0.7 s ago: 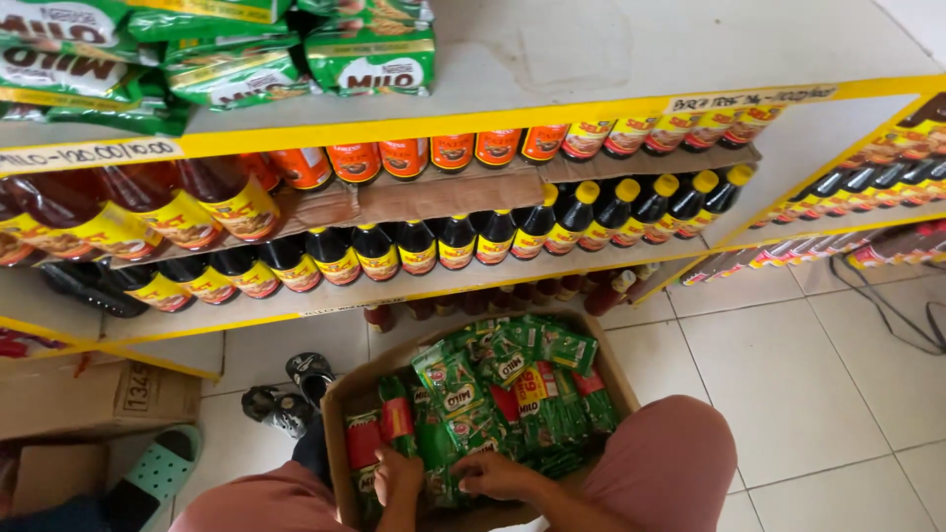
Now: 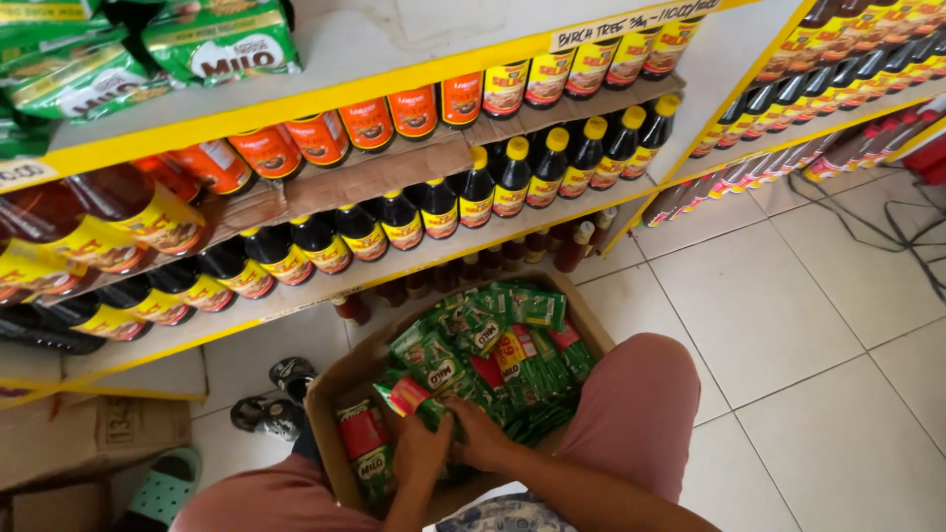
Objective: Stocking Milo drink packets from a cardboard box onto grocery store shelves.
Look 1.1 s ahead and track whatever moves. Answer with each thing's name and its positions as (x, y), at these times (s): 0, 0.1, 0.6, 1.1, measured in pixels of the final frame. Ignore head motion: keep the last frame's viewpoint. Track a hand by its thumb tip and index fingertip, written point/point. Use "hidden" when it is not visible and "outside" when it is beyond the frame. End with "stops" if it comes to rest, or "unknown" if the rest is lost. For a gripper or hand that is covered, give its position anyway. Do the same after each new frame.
green Milo multipack with red and yellow label: (418, 403) (421, 400) (429, 392) (437, 358)
left hand: (449, 415)/(419, 423) (455, 410)/(424, 418) (453, 416)/(441, 409) (463, 403)/(436, 382)
right hand: (446, 450)/(444, 400) (452, 442)/(448, 396) (464, 404)/(458, 400) (484, 389)/(468, 379)

